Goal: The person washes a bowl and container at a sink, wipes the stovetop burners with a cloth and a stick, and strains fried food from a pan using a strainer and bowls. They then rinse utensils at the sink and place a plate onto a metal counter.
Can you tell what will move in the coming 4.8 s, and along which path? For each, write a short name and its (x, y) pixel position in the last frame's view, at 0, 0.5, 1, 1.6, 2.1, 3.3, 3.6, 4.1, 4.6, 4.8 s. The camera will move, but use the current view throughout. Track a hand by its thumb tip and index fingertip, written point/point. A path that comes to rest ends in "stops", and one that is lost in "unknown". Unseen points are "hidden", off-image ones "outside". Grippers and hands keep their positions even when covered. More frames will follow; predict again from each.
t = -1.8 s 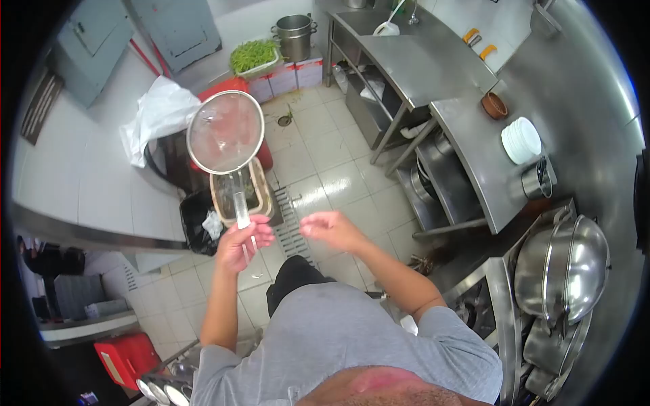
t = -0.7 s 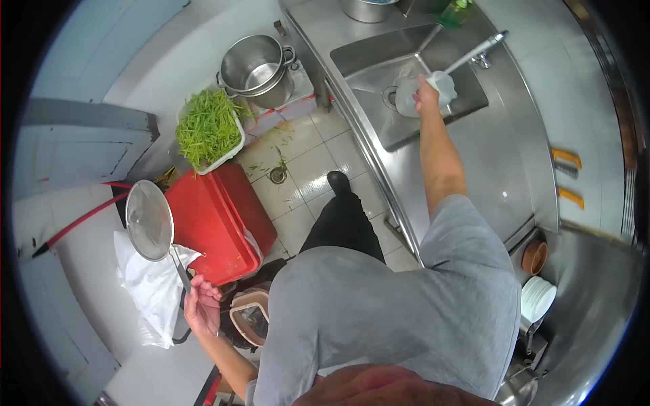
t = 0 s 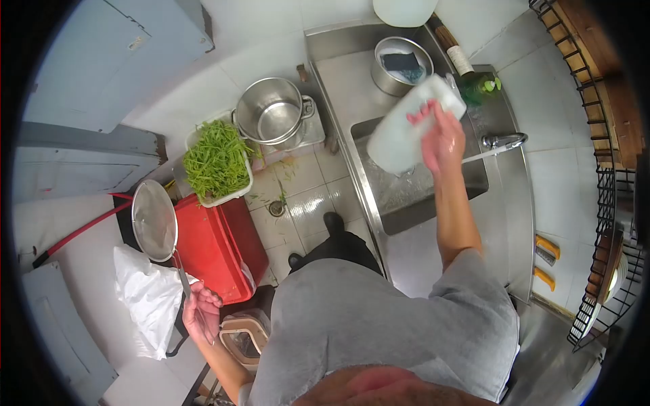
metal mesh strainer: (157, 227) (149, 250) (169, 225) (198, 194) (170, 244) (212, 378) (214, 368) (204, 373) (211, 402) (222, 394)
translucent white plastic jug: (414, 125) (345, 2) hidden hidden (344, 2) (344, 2) (344, 2) (344, 2) (344, 2) hidden
left hand: (191, 297)/(199, 285) (197, 318)/(204, 306) unknown
right hand: (441, 103)/(434, 105) outside unknown

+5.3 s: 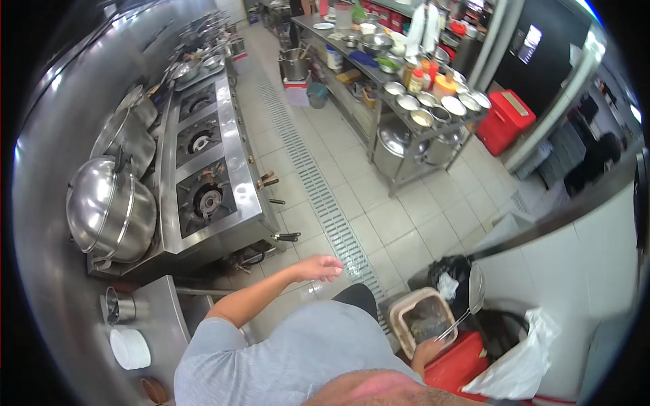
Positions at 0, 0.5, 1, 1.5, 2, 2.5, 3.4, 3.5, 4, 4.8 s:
metal mesh strainer: (474, 292) (385, 124) (299, 49) (274, 27) (228, 20) (208, 25) (194, 34) (194, 34) (191, 34) (165, 46)
wooden-handled skimmer with fried food: hidden hidden (153, 92) (153, 92) (153, 92) (153, 92) (154, 83) (154, 82) (153, 86) (145, 75)
left hand: (340, 272)/(342, 270) (358, 153)/(358, 157) (300, 78)/(305, 84) (254, 44)/(260, 46) (211, 41)/(216, 41) (183, 48)/(188, 53) (175, 51)/(176, 51) (176, 51)/(176, 51) (178, 56)/(179, 56) (173, 44)/(173, 46)
right hand: (434, 338)/(437, 339) (409, 174)/(409, 181) (328, 72)/(328, 76) (296, 40)/(296, 43) (250, 28)/(251, 30) (230, 29)/(231, 31) (218, 31)/(219, 33) (217, 31)/(219, 33) (216, 32)/(217, 34) (182, 46)/(184, 47)

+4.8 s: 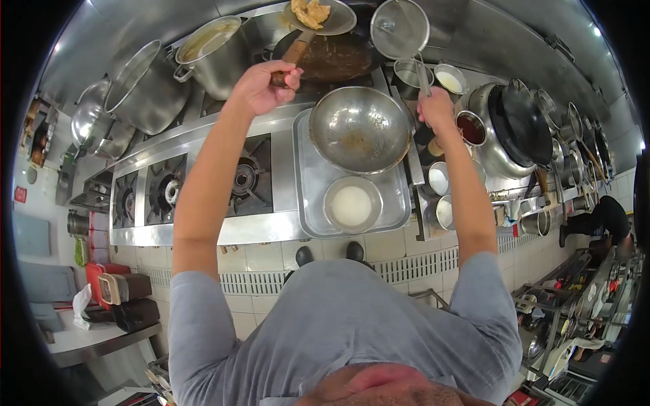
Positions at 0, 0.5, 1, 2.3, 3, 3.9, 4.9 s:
metal mesh strainer: (401, 32) (370, 33) (316, 45) (371, 28) (305, 50) (370, 18) (306, 50)
wooden-handled skimmer with fried food: (319, 18) (305, 16) (306, 16) (290, 20) (289, 21) (288, 22) (284, 25)
left hand: (292, 65)/(300, 70) (270, 52)/(279, 58) (264, 55)/(273, 59) (245, 69)/(255, 72) (242, 68)/(250, 72) (235, 72)/(246, 76) (235, 73)/(244, 77)
right hand: (421, 96)/(421, 102) (390, 76)/(393, 77) (347, 80)/(348, 82) (396, 70)/(400, 72) (337, 82)/(338, 83) (399, 60)/(399, 63) (338, 82)/(341, 84)

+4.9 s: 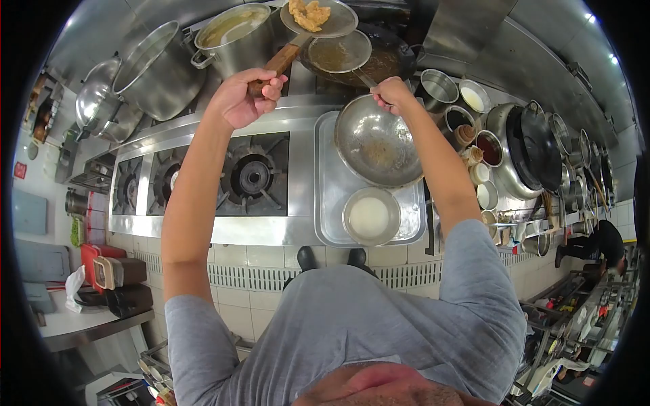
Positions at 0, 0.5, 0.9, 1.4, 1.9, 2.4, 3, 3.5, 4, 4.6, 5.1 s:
metal mesh strainer: (342, 52) (379, 32) (403, 43) (351, 59) (344, 55) (410, 28) (360, 49) (349, 59) (409, 76) (424, 114) (412, 126)
wooden-handled skimmer with fried food: (317, 20) (318, 23) (320, 24) (322, 24) (320, 25) (318, 23) (318, 22) (322, 25) (329, 40) (352, 61) (356, 57)
left hand: (272, 71)/(281, 76) (268, 77)/(279, 82) (271, 77)/(282, 83) (274, 79)/(285, 85) (271, 81)/(281, 86) (268, 79)/(280, 84) (271, 74)/(282, 79) (274, 76)/(285, 81) (290, 86)/(300, 91) (339, 89)/(345, 99) (327, 94)/(331, 109)
right hand: (372, 91)/(375, 93) (416, 82)/(419, 86) (432, 88)/(434, 90) (387, 96)/(390, 100) (390, 96)/(395, 99) (436, 77)/(439, 80) (391, 89)/(391, 93) (388, 104)/(395, 107) (445, 146)/(448, 153) (454, 206)/(452, 208) (449, 228)/(449, 208)

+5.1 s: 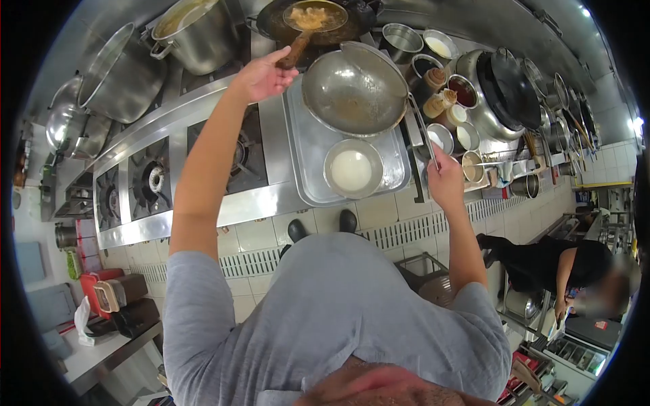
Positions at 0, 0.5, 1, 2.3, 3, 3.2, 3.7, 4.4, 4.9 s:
metal mesh strainer: (380, 74) (363, 88) (362, 98) stops
left hand: (288, 48)/(295, 63) (176, 148)/(192, 133) (175, 208)/(182, 179) (384, 305)/(384, 292) (277, 334)/(285, 325) (271, 354)/(278, 347) (302, 383)/(308, 378) outside/(337, 403) (315, 364)/(318, 356)
right hand: (434, 163)/(431, 142) (411, 179)/(408, 151) (403, 184)/(401, 156) (362, 288)/(365, 290) (321, 333)/(318, 319) (297, 330)/(303, 314) (286, 382)/(296, 370) (371, 378)/(379, 375) (398, 397)/(394, 394)

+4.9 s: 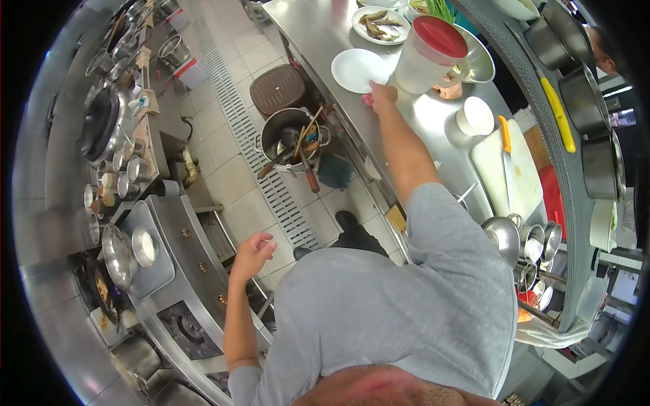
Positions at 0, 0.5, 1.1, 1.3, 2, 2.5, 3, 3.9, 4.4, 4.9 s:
round white plate: (360, 70) (326, 100) (252, 256) (247, 337) outside outside outside outside outside hidden
left hand: (273, 245)/(270, 240) (265, 207)/(271, 204) (251, 279)/(252, 267) (255, 341)/(252, 326) outside outside outside outside outside outside
right hand: (368, 84)/(371, 89) (348, 103)/(348, 96) (263, 210)/(262, 216) (238, 256)/(247, 267) outside outside outside outside outside outside

